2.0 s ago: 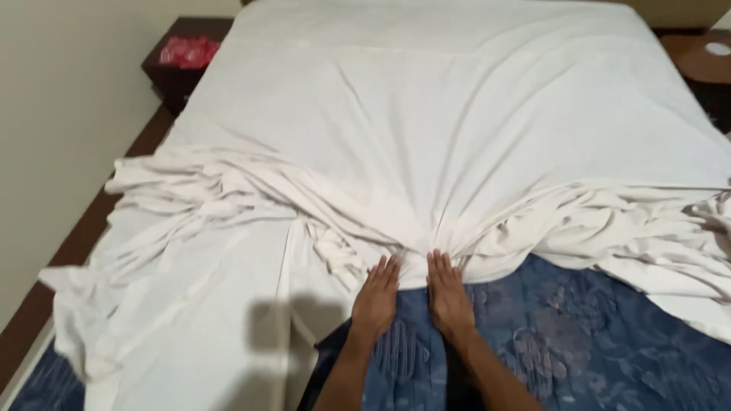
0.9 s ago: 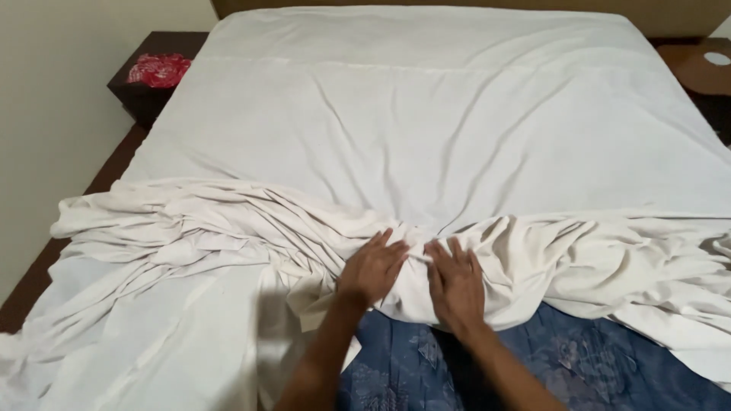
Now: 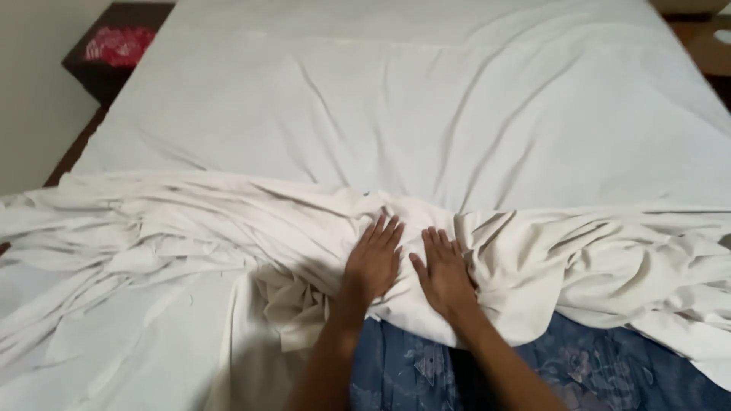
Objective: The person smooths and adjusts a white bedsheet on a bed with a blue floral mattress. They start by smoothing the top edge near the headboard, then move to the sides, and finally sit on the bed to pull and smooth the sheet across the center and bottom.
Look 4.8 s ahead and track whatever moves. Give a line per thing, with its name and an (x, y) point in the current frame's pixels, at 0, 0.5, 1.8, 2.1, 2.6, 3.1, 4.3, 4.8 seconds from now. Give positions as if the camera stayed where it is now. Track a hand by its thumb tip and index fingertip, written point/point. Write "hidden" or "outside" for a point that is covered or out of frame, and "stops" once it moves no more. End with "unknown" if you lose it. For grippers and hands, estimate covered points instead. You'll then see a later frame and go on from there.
white bedsheet: (394, 200) (391, 228) (403, 242) (404, 255) (406, 265) (413, 225) (395, 231) (394, 221)
left hand: (400, 252)/(400, 225) (394, 305)/(392, 273) outside/(395, 387) outside/(402, 393) (383, 357)/(407, 318) (411, 219)/(412, 196) (400, 314)/(403, 279) (399, 307)/(403, 275)
right hand: (413, 255)/(425, 229) (416, 300)/(416, 277) outside/(424, 389) outside/(433, 397) (446, 359)/(439, 324) (444, 218)/(444, 198) (410, 316)/(415, 282) (408, 305)/(411, 279)

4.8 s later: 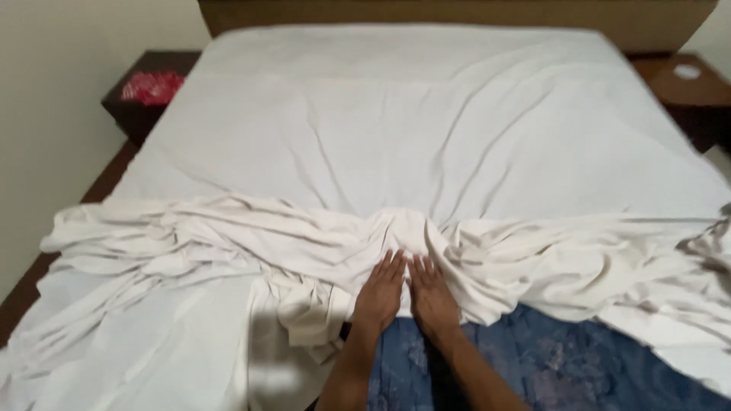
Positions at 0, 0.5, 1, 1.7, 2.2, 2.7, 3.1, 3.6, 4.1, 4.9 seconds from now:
white bedsheet: (394, 211) (404, 239) (405, 247) (405, 247) (402, 262) (383, 260) (392, 265) (417, 215) (412, 223) (402, 230)
left hand: (401, 286)/(404, 258) (392, 338)/(403, 308) (400, 390)/(408, 359) outside/(407, 409) (402, 406)/(395, 368) (394, 374)/(388, 344) (401, 352)/(401, 319) (403, 205)/(399, 185) (405, 233)/(400, 212) (403, 345)/(401, 310)
right hand: (409, 282)/(411, 261) (410, 336)/(411, 309) (420, 391)/(419, 360) outside/(409, 409) (425, 401)/(422, 368) (430, 369)/(430, 343) (446, 338)/(442, 317) (437, 196)/(436, 189) (433, 228)/(429, 213) (434, 340)/(440, 308)

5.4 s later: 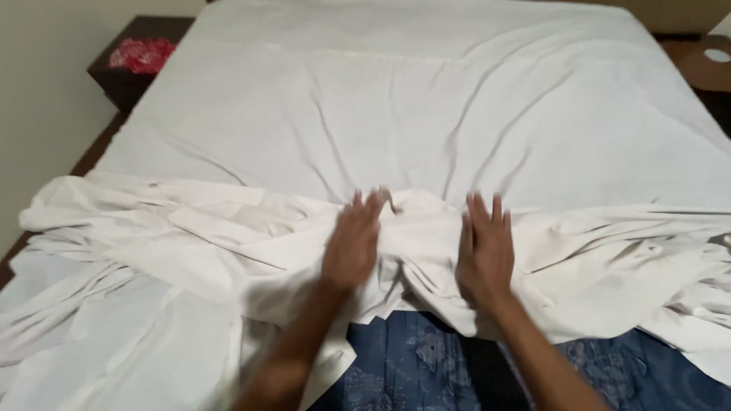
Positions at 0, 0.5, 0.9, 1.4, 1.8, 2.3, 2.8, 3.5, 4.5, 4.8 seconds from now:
white bedsheet: (400, 205) (403, 204) (406, 190) (402, 187) (401, 169) (396, 182) (402, 205) (399, 203) (378, 193) (377, 197)
left hand: (374, 226)/(377, 198) (380, 193)/(381, 176) (389, 212)/(388, 185) (405, 279)/(400, 248) (400, 255)/(401, 231) (406, 270)/(403, 244) (401, 298)/(398, 274) (402, 292)/(400, 267) (383, 314)/(384, 283) (384, 320)/(385, 288)
right hand: (466, 218)/(467, 198) (441, 191)/(440, 177) (449, 216)/(449, 196) (408, 280)/(415, 248) (419, 259)/(422, 233) (424, 271)/(426, 247) (418, 303)/(421, 276) (417, 289)/(420, 263) (424, 310)/(422, 282) (421, 316)/(419, 289)

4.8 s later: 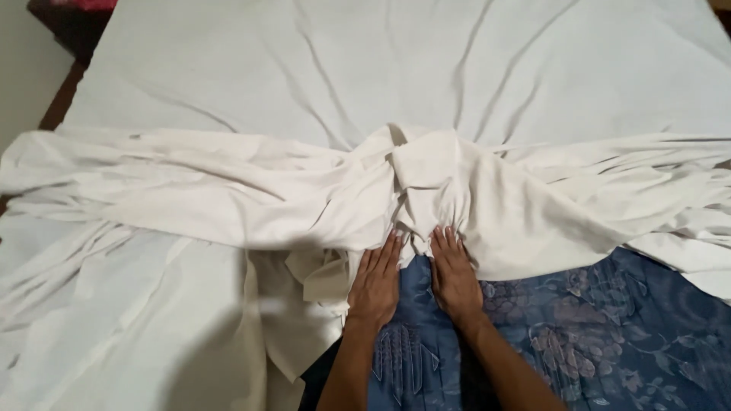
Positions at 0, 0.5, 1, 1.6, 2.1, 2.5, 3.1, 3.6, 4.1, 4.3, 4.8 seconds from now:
white bedsheet: (388, 146) (384, 175) (373, 197) (377, 213) (386, 228) (383, 237) (375, 248) (374, 257) (375, 262) (375, 264) (381, 264)
left hand: (398, 267)/(398, 237) (394, 286)/(397, 254) (393, 295)/(396, 265) (389, 325)/(391, 294) (392, 344)/(392, 313) (390, 349)/(390, 320) (386, 362)/(385, 332) (383, 373)/(381, 342) (381, 381)/(379, 351) stops
right hand: (433, 262)/(432, 236) (434, 279)/(433, 253) (434, 292)/(434, 267) (438, 324)/(437, 297) (441, 343)/(442, 318) (440, 348)/(440, 322) (441, 362)/(441, 336) (444, 377)/(442, 350) (445, 387)/(443, 361) (445, 391)/(443, 364) (446, 393)/(445, 366)

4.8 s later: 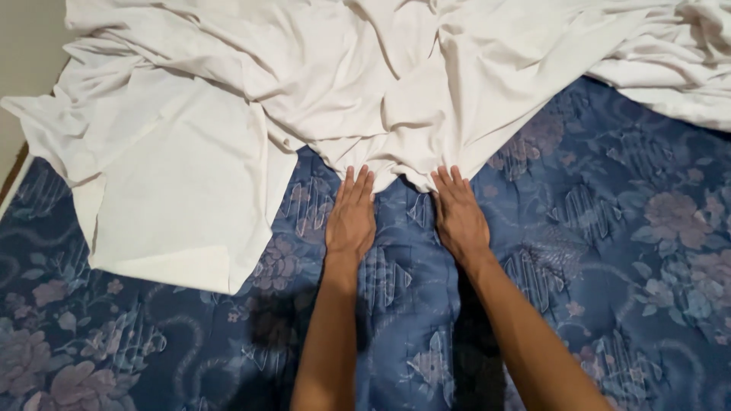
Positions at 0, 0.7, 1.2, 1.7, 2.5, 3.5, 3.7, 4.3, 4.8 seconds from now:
white bedsheet: (371, 55) (370, 65) (369, 59) (367, 30) outside outside outside (392, 0) (386, 9)
left hand: (371, 197)/(370, 171) (376, 207)/(375, 180) (380, 208)/(379, 181) (373, 188)/(373, 162) (372, 143)/(371, 120) (369, 152)/(368, 129) (368, 158)/(367, 134) (367, 166)/(366, 141) (362, 173)/(361, 152)
right hand: (434, 195)/(433, 172) (442, 201)/(442, 179) (446, 201)/(444, 179) (438, 189)/(439, 164) (439, 138)/(439, 122) (438, 154)/(440, 137) (437, 156)/(439, 139) (435, 167)/(438, 146) (434, 169)/(435, 151)

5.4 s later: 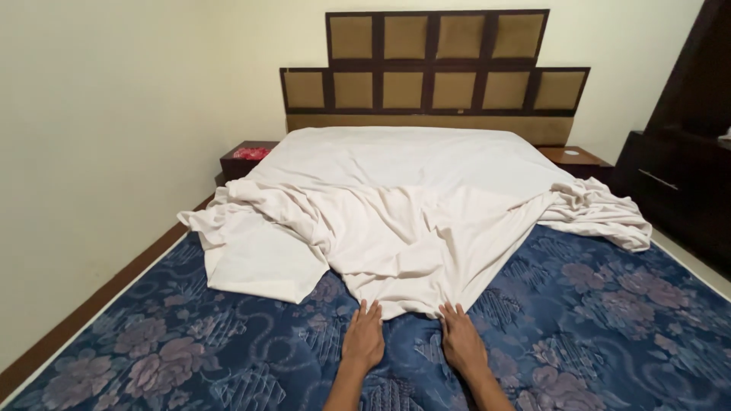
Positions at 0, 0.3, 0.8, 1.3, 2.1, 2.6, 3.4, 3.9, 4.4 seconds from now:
left hand: (380, 320)/(379, 304) (380, 321)/(379, 306) (379, 321)/(379, 306) (379, 321)/(379, 308) (377, 321)/(377, 307) (378, 321)/(378, 308) (377, 329)/(376, 314) (375, 330)/(377, 315) (375, 340)/(376, 325)
right hand: (441, 319)/(441, 304) (442, 321)/(441, 306) (441, 323)/(441, 309) (444, 322)/(443, 309) (445, 323)/(445, 308) (446, 324)/(445, 311) (447, 332)/(446, 318) (448, 333)/(447, 319) (450, 341)/(448, 326)

